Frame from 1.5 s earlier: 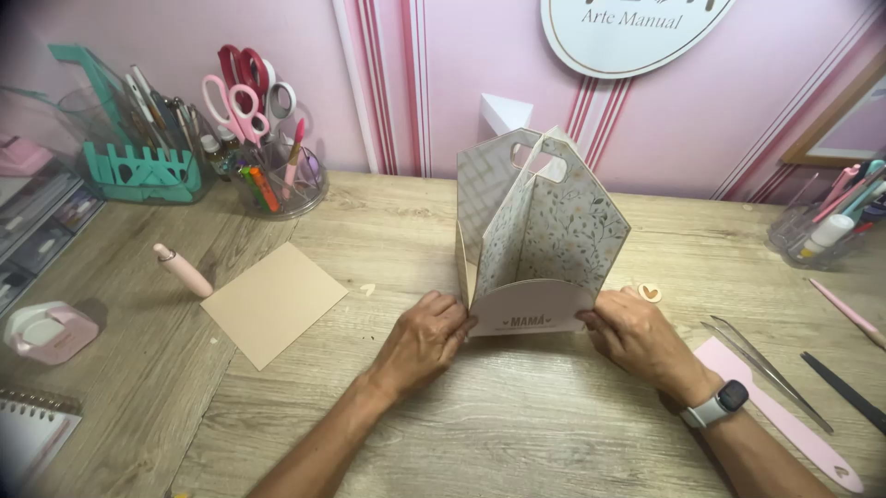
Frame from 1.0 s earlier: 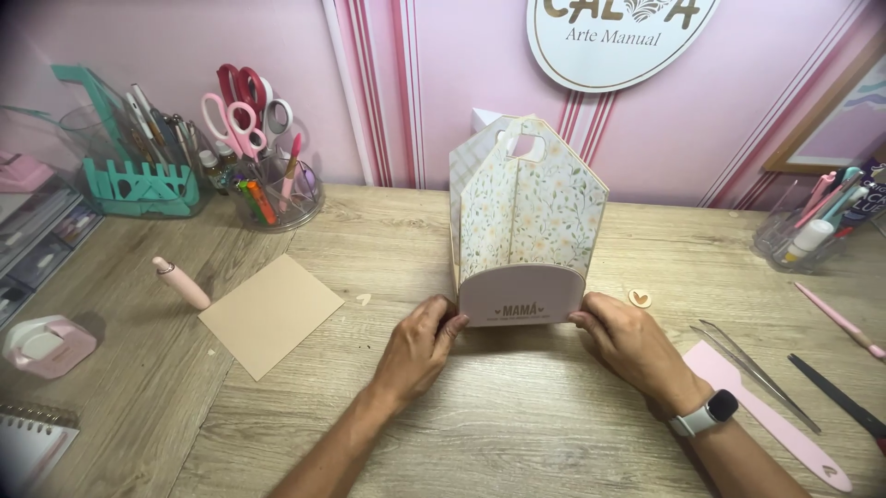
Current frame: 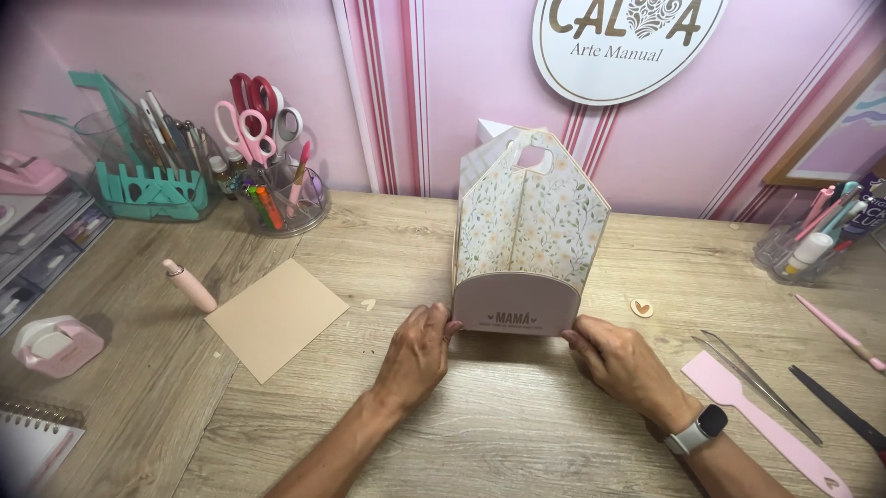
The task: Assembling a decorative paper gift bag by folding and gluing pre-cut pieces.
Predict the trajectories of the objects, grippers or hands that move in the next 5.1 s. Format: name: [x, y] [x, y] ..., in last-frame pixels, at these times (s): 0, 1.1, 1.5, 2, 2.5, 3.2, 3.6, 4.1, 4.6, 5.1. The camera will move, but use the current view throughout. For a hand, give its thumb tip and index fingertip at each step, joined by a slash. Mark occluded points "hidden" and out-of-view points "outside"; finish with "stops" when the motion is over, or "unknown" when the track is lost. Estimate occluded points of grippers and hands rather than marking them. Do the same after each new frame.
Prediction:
floral paper gift bag with pink MAMÁ panel: [523, 246] [529, 259] [530, 259] [528, 271] [530, 275] [532, 278] [530, 275] stops
left hand: [451, 325]/[453, 317] [459, 341]/[460, 342] [455, 344]/[462, 339] [463, 353]/[449, 356] [461, 341]/[451, 351] [474, 325]/[454, 335] [479, 312]/[453, 321] [479, 305]/[463, 306] [467, 326]/[463, 330] [477, 307]/[457, 303]
right hand: [568, 339]/[581, 352] [572, 352]/[579, 357] [573, 352]/[586, 361] [568, 357]/[584, 363] [576, 353]/[579, 359] [589, 331]/[593, 336] [587, 320]/[600, 334] [590, 329]/[598, 320] [585, 332]/[587, 335] [592, 317]/[600, 323]

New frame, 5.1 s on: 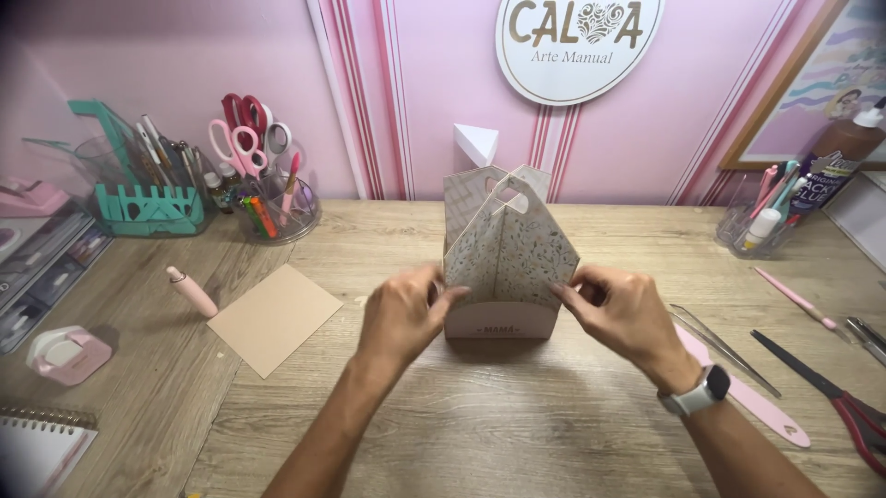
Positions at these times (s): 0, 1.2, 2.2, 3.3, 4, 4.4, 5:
floral paper gift bag with pink MAMÁ panel: [504, 260] [481, 252] [510, 245] [502, 236] [532, 264] [524, 261] [504, 282]
left hand: [460, 296]/[442, 294] [424, 252]/[396, 212] [495, 330]/[493, 301] [495, 301]/[491, 280] [533, 351]/[522, 287] [531, 349]/[530, 300] [536, 322]/[535, 300]
right hand: [564, 298]/[571, 302] [499, 180]/[497, 195] [496, 185]/[509, 182] [517, 340]/[516, 262] [561, 353]/[558, 274] [558, 347]/[550, 321] [563, 349]/[555, 333]

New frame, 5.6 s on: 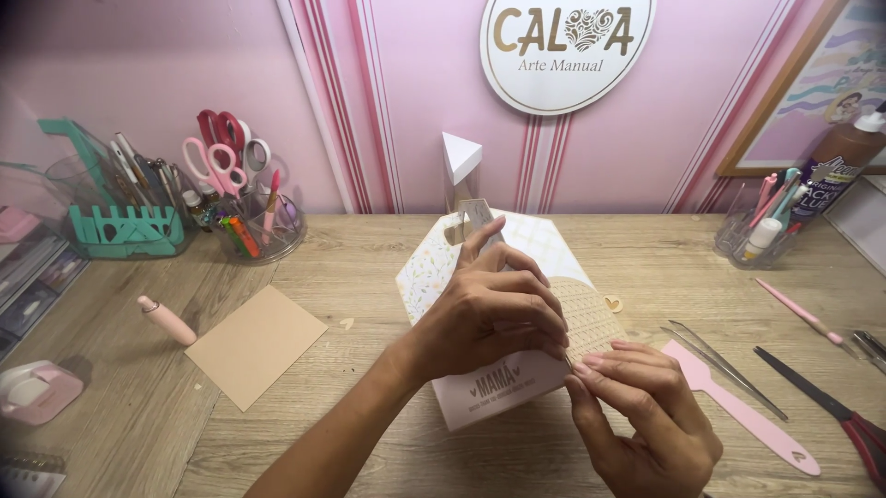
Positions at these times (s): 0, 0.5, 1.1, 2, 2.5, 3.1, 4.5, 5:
left hand: [561, 335]/[559, 340] [545, 325]/[577, 329] [535, 307]/[568, 329] [572, 366]/[560, 331] [575, 367]/[559, 330] [570, 331]/[551, 294] [557, 250]/[569, 254] [545, 244]/[555, 236]
right hand: [567, 375]/[581, 377] [585, 367]/[599, 363] [570, 365]/[583, 362] [560, 383]/[580, 349] [562, 385]/[600, 330] [534, 428]/[556, 365] [552, 373]/[581, 305] [552, 364]/[576, 300]

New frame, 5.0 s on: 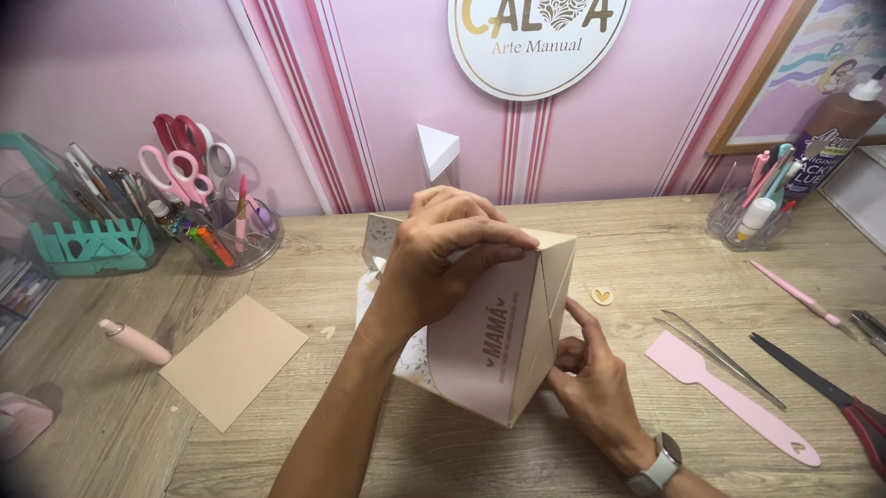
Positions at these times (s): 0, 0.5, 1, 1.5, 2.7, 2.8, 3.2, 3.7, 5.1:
left hand: [518, 250]/[527, 242] [450, 222]/[457, 213] [466, 225]/[471, 215] [567, 277]/[571, 276] [427, 352]/[394, 398] [425, 354]/[399, 397] [429, 355]/[406, 392] [425, 348]/[405, 384] [417, 320]/[402, 364]
right hand: [540, 367]/[562, 298] [536, 376]/[564, 320] [534, 388]/[560, 326] [475, 455]/[515, 372] [556, 313]/[576, 350] [555, 314]/[584, 353] [556, 313]/[588, 353] [561, 313]/[565, 342] [544, 306]/[581, 343]

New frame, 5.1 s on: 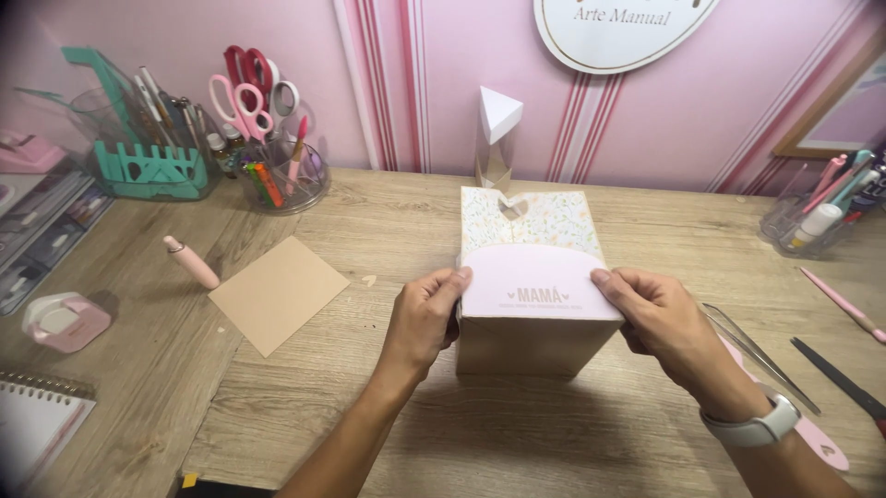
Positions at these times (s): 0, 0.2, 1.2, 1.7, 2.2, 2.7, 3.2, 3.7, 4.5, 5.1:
left hand: [468, 270]/[450, 309] [465, 273]/[465, 307] [469, 279]/[451, 316] [468, 280]/[447, 316] [468, 280]/[448, 317] [469, 279]/[445, 315] [472, 281]/[456, 316] [471, 297]/[449, 334] stops
right hand: [595, 273]/[629, 312] [606, 268]/[603, 306] [600, 270]/[625, 315] [602, 271]/[625, 315] [601, 271]/[623, 314] [600, 271]/[620, 314] [600, 272]/[620, 314] [610, 297]/[643, 339] stops

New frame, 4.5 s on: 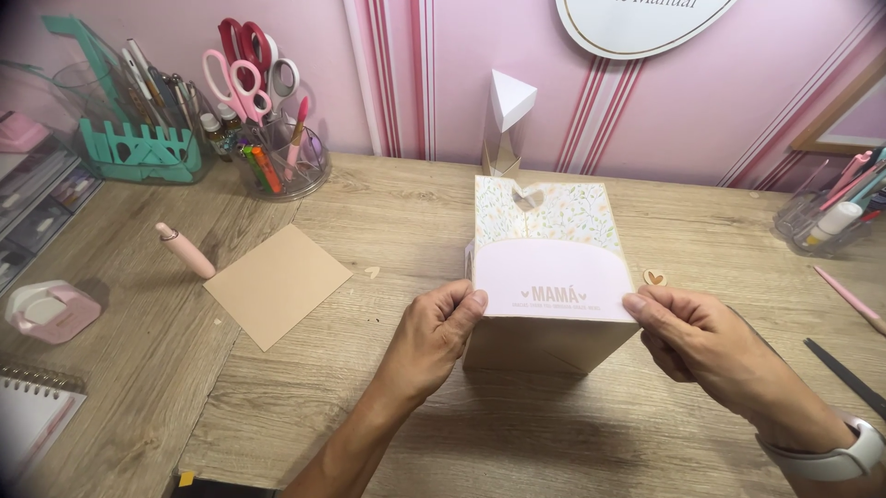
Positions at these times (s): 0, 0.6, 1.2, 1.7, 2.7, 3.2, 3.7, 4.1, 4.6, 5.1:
left hand: [486, 293]/[461, 328] [486, 295]/[460, 329] [486, 294]/[459, 330] [486, 292]/[461, 330] [481, 251]/[468, 284] [480, 251]/[455, 279] [481, 252]/[454, 280] [481, 253]/[459, 282] [486, 270]/[460, 314] [482, 277]/[459, 289]
right hand: [629, 299]/[657, 339] [626, 299]/[662, 344] [626, 297]/[661, 341] [626, 299]/[661, 340] [616, 263]/[652, 295] [613, 262]/[653, 291] [615, 262]/[652, 289] [616, 262]/[637, 292] [624, 281]/[668, 323] [651, 272]/[665, 322]

